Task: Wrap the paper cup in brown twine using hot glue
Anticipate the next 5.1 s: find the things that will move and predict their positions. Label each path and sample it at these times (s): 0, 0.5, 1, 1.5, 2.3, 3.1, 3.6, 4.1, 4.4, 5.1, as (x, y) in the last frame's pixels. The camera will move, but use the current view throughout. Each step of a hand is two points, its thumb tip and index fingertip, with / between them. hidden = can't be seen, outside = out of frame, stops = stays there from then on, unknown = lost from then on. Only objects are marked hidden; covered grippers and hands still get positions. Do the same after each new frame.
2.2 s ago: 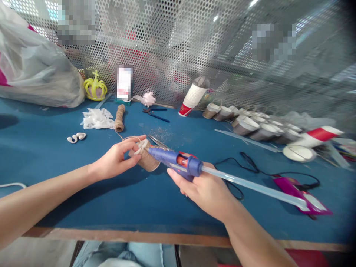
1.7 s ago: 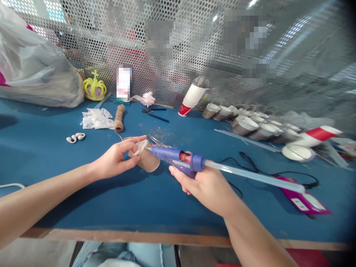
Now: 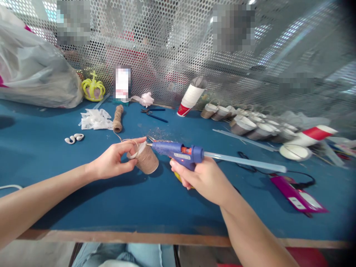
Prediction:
blue hot glue gun: (181, 154) (183, 156) (183, 157) (184, 157) (183, 157) (184, 158) (183, 158) (184, 159) (184, 160) (183, 162)
right hand: (172, 162)/(177, 173) (173, 165)/(180, 178) (173, 165)/(183, 181) (172, 168)/(176, 179) (172, 166)/(183, 184) (172, 168)/(178, 181) (172, 168)/(179, 183) (173, 168)/(183, 185) (172, 170)/(182, 188) (172, 172)/(180, 188)

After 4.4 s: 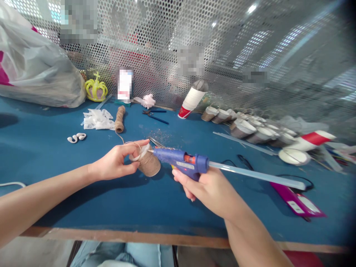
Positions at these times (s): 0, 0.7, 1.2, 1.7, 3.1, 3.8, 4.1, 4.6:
blue hot glue gun: (185, 161) (184, 163) (182, 166) (177, 169) (182, 155) (181, 132) (172, 134) (177, 137)
right hand: (174, 170)/(183, 189) (174, 172)/(181, 188) (172, 177)/(183, 193) (169, 179)/(182, 195) (173, 164)/(177, 173) (175, 134)/(180, 141) (169, 131)/(175, 135) (140, 140)/(142, 144)

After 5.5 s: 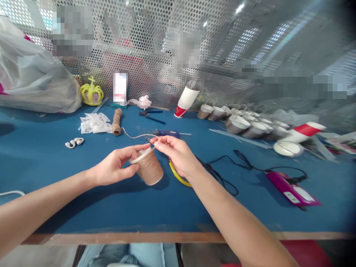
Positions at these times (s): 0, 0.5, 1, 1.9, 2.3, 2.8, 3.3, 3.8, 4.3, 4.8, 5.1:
twine-wrapped paper cup: (149, 167) (151, 169) (151, 168) (142, 166) (144, 164) (144, 165) (141, 164) (142, 164) (142, 164) (143, 167) (149, 160)
left hand: (141, 165)/(136, 168) (141, 168)/(141, 171) (141, 168)/(139, 171) (143, 167)/(142, 167) (142, 167)/(140, 168) (143, 167)/(141, 169) (136, 147)/(133, 149) (129, 140)/(123, 157) (134, 147)/(130, 150) (143, 166)/(141, 166) (140, 163)/(137, 166)
right hand: (154, 144)/(156, 144) (154, 146)/(155, 148) (153, 144)/(154, 151) (144, 156)/(145, 158) (149, 150)/(148, 154) (148, 151)/(147, 152) (147, 151)/(149, 155) (149, 151)/(149, 155) (149, 151)/(148, 153) (145, 153)/(145, 156) (169, 131)/(169, 129)

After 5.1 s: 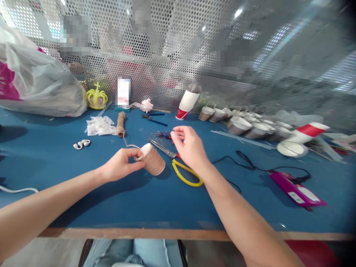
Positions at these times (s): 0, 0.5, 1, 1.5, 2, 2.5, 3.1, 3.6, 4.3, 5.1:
twine-wrapped paper cup: (152, 159) (151, 160) (149, 155) (146, 152) (146, 153) stops
blue hot glue gun: (167, 136) (173, 137) (181, 126) (179, 142) (174, 156) (168, 160) stops
left hand: (144, 162)/(142, 165) (143, 162)/(142, 164) (142, 158)/(141, 159) (140, 154)/(140, 156) (141, 154)/(142, 153) (140, 155)/(145, 143) (140, 155)/(145, 148) (140, 155)/(144, 144) (140, 156)/(139, 157) (140, 156)/(145, 144)
right hand: (171, 133)/(171, 130) (174, 139)/(175, 137) (178, 137)/(180, 137) (172, 152)/(170, 152) (165, 162)/(173, 170) (162, 164)/(169, 169) (162, 165)/(166, 169) (161, 166)/(165, 170) (163, 164)/(169, 168) (164, 165)/(166, 170)

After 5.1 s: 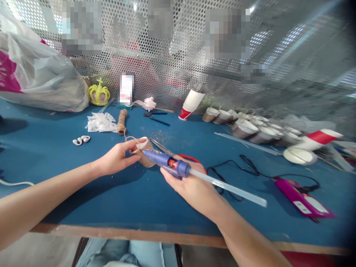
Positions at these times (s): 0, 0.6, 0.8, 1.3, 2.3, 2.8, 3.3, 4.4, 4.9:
blue hot glue gun: (169, 163) (176, 158) (174, 161) (168, 165) (178, 155) (180, 153) (177, 158) (171, 162) (171, 163)
right hand: (165, 167)/(166, 171) (168, 165)/(175, 174) (165, 166)/(170, 172) (163, 169)/(165, 172) (170, 162)/(181, 177) (171, 161)/(178, 173) (168, 165)/(178, 180) (164, 167)/(170, 175) (164, 167)/(170, 174)

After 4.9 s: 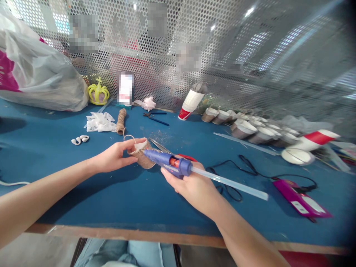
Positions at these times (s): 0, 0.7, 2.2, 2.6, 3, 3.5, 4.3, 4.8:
twine-wrapped paper cup: (145, 156) (145, 156) (146, 155) (145, 155) (145, 155) (145, 154) (146, 155) (149, 162)
blue hot glue gun: (170, 162) (176, 157) (183, 150) (186, 134) (183, 135) (181, 135) (174, 135) (174, 135)
spool of brown twine: (121, 122) (121, 122) (121, 122) (121, 122) (121, 122) (121, 122) (114, 125) (113, 126)
left hand: (137, 158)/(145, 141) (137, 158)/(145, 140) (137, 158)/(145, 141) (137, 158)/(145, 140) (138, 159)/(145, 141) (138, 159)/(146, 144) (139, 159)/(137, 159) (141, 163)/(139, 164)
right hand: (163, 167)/(168, 174) (168, 163)/(176, 175) (172, 159)/(172, 165) (179, 134)/(183, 141) (177, 136)/(177, 135) (146, 129)/(146, 134) (152, 140)/(152, 141) (157, 145)/(157, 146)

